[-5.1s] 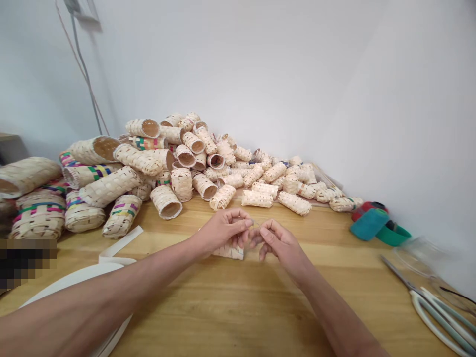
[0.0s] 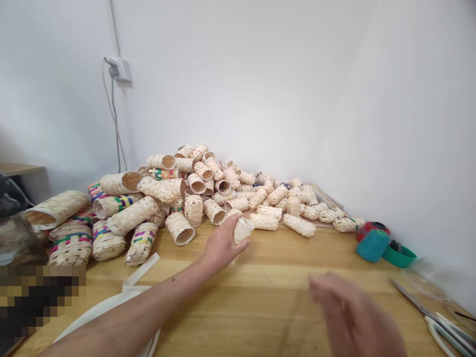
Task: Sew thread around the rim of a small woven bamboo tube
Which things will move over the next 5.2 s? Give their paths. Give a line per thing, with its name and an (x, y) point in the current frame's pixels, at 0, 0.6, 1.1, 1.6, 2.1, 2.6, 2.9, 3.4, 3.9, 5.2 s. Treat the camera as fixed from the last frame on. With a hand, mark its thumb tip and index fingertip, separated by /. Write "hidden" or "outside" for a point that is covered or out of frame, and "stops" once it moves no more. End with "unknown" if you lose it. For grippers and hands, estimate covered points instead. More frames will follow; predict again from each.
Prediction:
small woven bamboo tube: (238, 233) (248, 250) (248, 263) (255, 268) (254, 257) (254, 260) (253, 261) (254, 264) (255, 265) (247, 265)
needle with thin thread: (306, 290) (261, 240) (263, 248) (264, 248) (276, 241) (264, 243) (264, 246) (264, 249) (265, 246) (264, 238)
left hand: (248, 241)/(243, 215) (257, 257)/(249, 230) (254, 257)/(258, 228) (260, 247)/(263, 251) (257, 244)/(260, 253) (255, 243)/(258, 242) (257, 246)/(259, 245) (260, 251)/(264, 250) (264, 253)/(265, 256) (255, 245)/(252, 252)
right hand: (323, 262)/(317, 265) (262, 243)/(257, 245) (267, 246)/(263, 251) (268, 249)/(264, 253) (279, 240)/(277, 236) (269, 248)/(260, 245) (268, 249)/(265, 256) (268, 250)/(270, 258) (269, 248)/(267, 256) (271, 240)/(265, 242)

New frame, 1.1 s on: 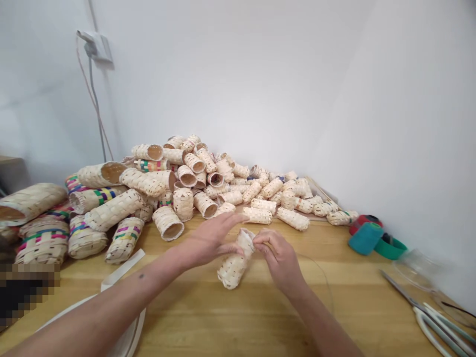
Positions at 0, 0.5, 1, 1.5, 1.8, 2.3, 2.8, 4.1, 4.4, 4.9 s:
needle with thin thread: (254, 244) (254, 244) (267, 237) (255, 239) (255, 242) (254, 245) (256, 242) (255, 234) (256, 241) (254, 249)
left hand: (245, 253)/(249, 223) (250, 243)/(253, 247) (247, 239)/(250, 249) (246, 239)/(248, 237) (247, 242)/(250, 241) (250, 248)/(254, 246) (254, 250)/(256, 252) (245, 241)/(242, 248) (248, 247)/(246, 253) (249, 248)/(245, 255)
right hand: (258, 242)/(254, 246) (259, 245)/(254, 250) (271, 235)/(269, 231) (260, 244)/(250, 241) (259, 245)/(256, 252) (259, 246)/(260, 254) (260, 244)/(257, 252) (262, 236)/(255, 238) (264, 243)/(256, 246) (263, 245)/(254, 250)

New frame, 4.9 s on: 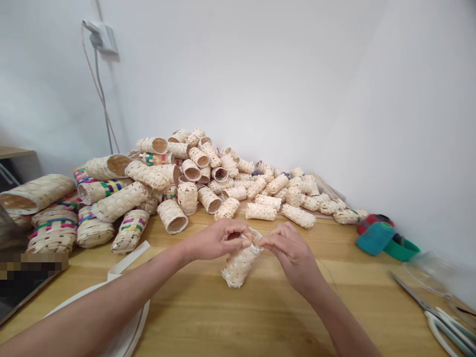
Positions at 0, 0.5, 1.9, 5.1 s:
small woven bamboo tube: (241, 262) (241, 262) (242, 264) (241, 248)
left hand: (253, 243)/(249, 251) (254, 245)/(249, 251) (256, 249)/(254, 255) (248, 231)/(246, 236)

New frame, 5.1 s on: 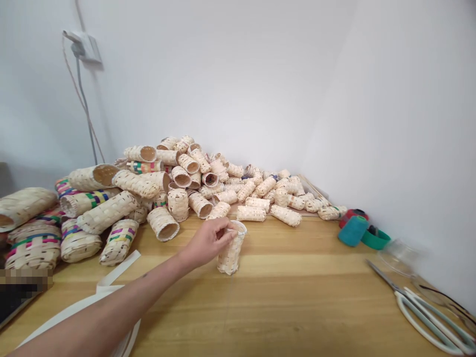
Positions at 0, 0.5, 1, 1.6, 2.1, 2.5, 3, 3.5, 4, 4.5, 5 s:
needle with thin thread: hidden hidden (263, 289) (244, 237) (241, 241) (241, 251) (227, 269) (219, 283) (255, 291) (257, 293) (253, 223)
left hand: (237, 232)/(236, 237) (237, 232)/(235, 237) (238, 233)/(236, 239) (238, 235)/(238, 239) (239, 235)/(245, 237) (237, 233)/(242, 235) (237, 232)/(243, 235) (237, 231)/(242, 233) (234, 228)/(235, 227) (234, 229)/(231, 232) (237, 233)/(236, 237)

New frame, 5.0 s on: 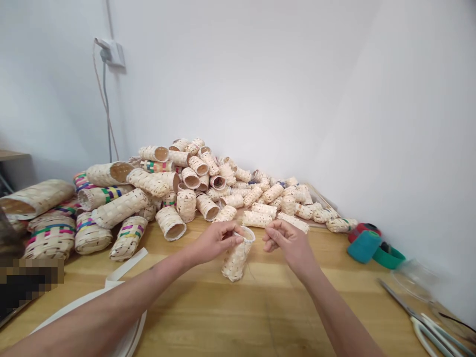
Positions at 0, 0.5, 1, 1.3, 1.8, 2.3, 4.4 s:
needle with thin thread: (262, 230) (256, 246) (254, 246) (253, 248) (253, 250) (255, 249) (268, 263)
left hand: (245, 239)/(243, 243) (250, 246)/(249, 253) (250, 246)/(247, 254) (251, 248)/(249, 256) (254, 249)/(251, 256) (254, 248)/(253, 255) (246, 238)/(246, 242)
right hand: (265, 227)/(267, 233) (262, 244)/(255, 247) (263, 245)/(254, 248) (263, 246)/(252, 250) (259, 248)/(253, 255) (260, 245)/(258, 252) (279, 267)/(271, 266)

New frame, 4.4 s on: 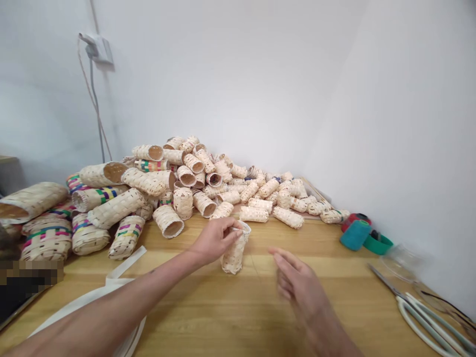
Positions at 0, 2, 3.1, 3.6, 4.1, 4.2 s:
needle with thin thread: (264, 254) hidden hidden hidden (276, 272) (276, 272)
left hand: (242, 231)/(243, 235) (240, 231)/(248, 223) (238, 228)/(244, 231) (238, 228)/(244, 231) (235, 226)/(238, 222) (235, 226)/(238, 222)

